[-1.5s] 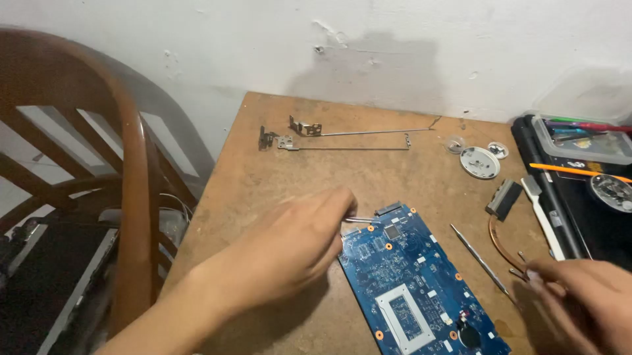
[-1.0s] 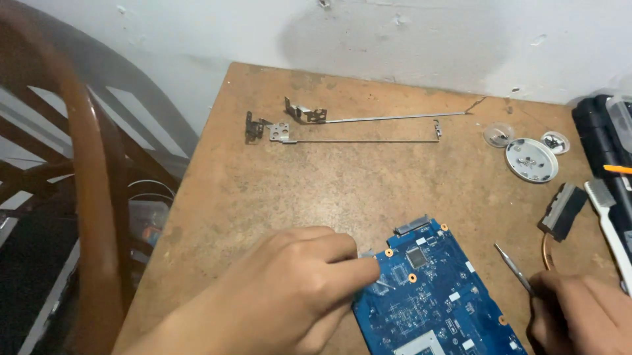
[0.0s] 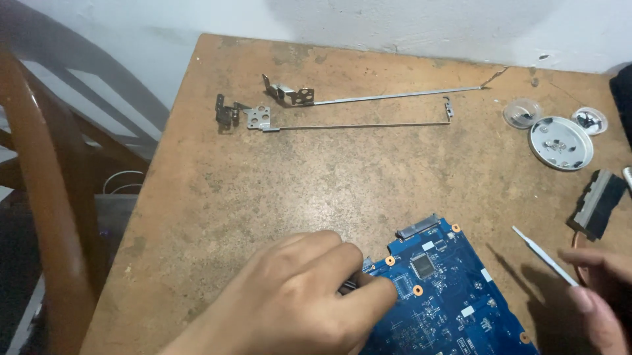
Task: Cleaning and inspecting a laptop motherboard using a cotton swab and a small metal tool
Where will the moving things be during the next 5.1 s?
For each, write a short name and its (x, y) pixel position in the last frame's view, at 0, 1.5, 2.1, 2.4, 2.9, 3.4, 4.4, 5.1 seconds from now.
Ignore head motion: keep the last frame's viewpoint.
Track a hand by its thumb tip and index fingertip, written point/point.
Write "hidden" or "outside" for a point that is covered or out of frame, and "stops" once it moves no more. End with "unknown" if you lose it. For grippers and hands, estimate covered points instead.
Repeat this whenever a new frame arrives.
metal tweezers: (348, 286) hidden (364, 201) (321, 228) (347, 230) stops
thin metal spudger tool: (571, 282) (538, 282) (542, 277) stops
left hand: (348, 283)/(343, 306) (377, 204)/(353, 213) (359, 206)/(380, 195) (327, 227)/(340, 232) (316, 223)/(333, 241) (309, 231)/(325, 242) (342, 230)/(320, 225) (321, 228)/(325, 239)
right hand: (580, 286)/(563, 258) (542, 291)/(559, 257) (548, 287)/(566, 252) (551, 284)/(573, 249) (548, 284)/(573, 251) (546, 285)/(572, 249) (551, 285)/(574, 248) (552, 281)/(580, 243)

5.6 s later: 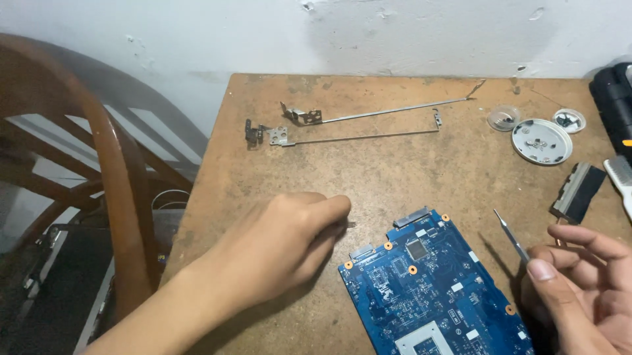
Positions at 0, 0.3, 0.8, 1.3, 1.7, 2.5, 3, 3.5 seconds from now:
metal tweezers: (347, 225) (348, 233) (351, 249) (355, 269) (367, 267) (387, 265) hidden hidden
thin metal spudger tool: (527, 260) (528, 262) (526, 261) (532, 259) (533, 264) (542, 273) (570, 291) (502, 298)
left hand: (341, 227)/(320, 233) (340, 225)/(322, 229) (352, 244)/(332, 243) (374, 264)/(378, 249) (381, 270)/(387, 262) (387, 267)/(393, 256) (382, 257)/(386, 250) (383, 254)/(379, 259)
right hand: (534, 265)/(560, 231) (535, 269)/(562, 232) (534, 267)/(562, 230) (530, 268)/(540, 226) (526, 271)/(531, 239) (536, 281)/(562, 253) (573, 307)/(577, 273) (510, 305)/(499, 292)

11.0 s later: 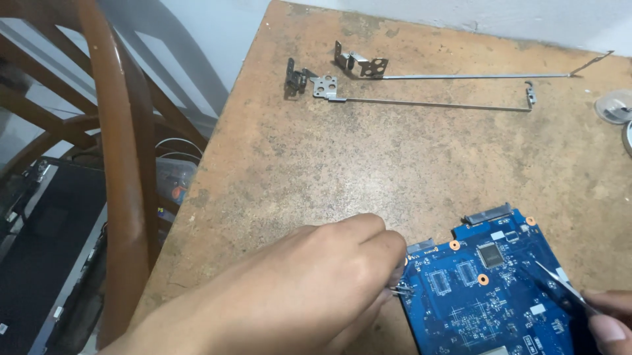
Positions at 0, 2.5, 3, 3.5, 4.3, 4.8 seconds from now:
metal tweezers: (397, 290) (392, 289) (398, 291) (391, 290) (382, 292) (382, 299)
thin metal spudger tool: (589, 306) hidden (588, 306) (589, 305) (567, 296) (567, 297)
left hand: (380, 284)/(366, 290) (364, 295)/(359, 291) (356, 291)/(356, 301) (370, 296)/(360, 292) (381, 298)/(375, 287) (383, 299)/(376, 293)

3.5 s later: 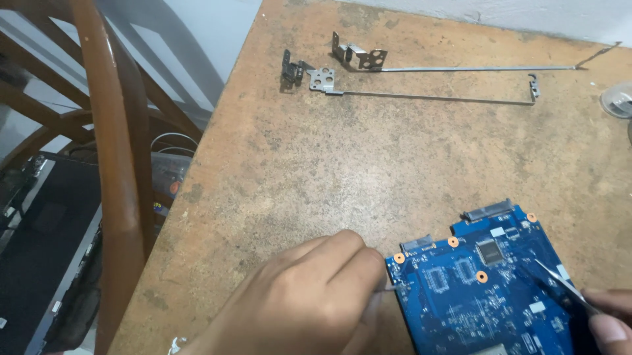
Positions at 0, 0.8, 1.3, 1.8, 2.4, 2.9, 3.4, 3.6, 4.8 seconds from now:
blue laptop motherboard: (497, 314) (497, 314) (497, 314) (497, 314) (497, 314) (497, 314) (497, 314) (497, 314) outside
metal tweezers: (386, 288) (377, 290) (376, 297) (382, 303) (381, 280) (381, 274) (398, 296) (380, 333) hidden
thin metal spudger tool: (589, 305) (566, 295) (566, 297) (569, 299) (567, 300) (569, 300) (588, 291) (606, 296) hidden
left hand: (365, 294)/(354, 290) (376, 296)/(370, 285) (378, 297)/(371, 291) (387, 304)/(379, 301) (397, 290)/(386, 289) (389, 281)/(387, 274) (419, 303)/(415, 288) (404, 335)/(394, 327) unknown
right hand: (599, 321)/(587, 296) (577, 307)/(563, 284) (577, 307)/(568, 285) (580, 310)/(570, 288) (577, 310)/(569, 288) (577, 307)/(569, 288) (600, 298)/(589, 266) (622, 299)/(595, 305) outside

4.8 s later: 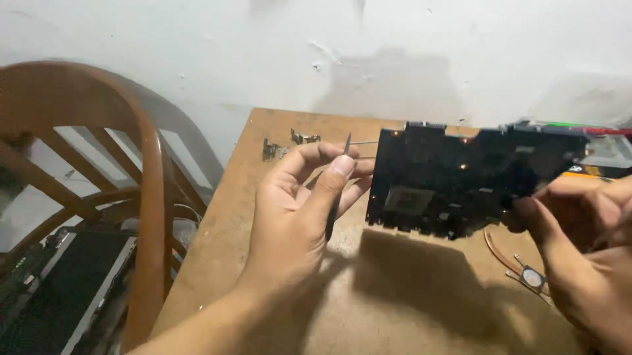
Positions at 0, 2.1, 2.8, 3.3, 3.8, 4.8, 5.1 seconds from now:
blue laptop motherboard: (469, 179) (407, 279) stops
metal tweezers: (337, 192) (335, 317) (334, 318) (330, 318) (330, 321) (344, 324) (346, 326)
left hand: (342, 164)/(345, 160) (335, 318)/(333, 316) (333, 323)/(325, 323) (333, 322)/(327, 325) (338, 329)/(328, 327) stops
right hand: (522, 196)/(524, 212) (504, 330)/(491, 303) (500, 324)/(485, 295) (504, 326)/(490, 299) stops

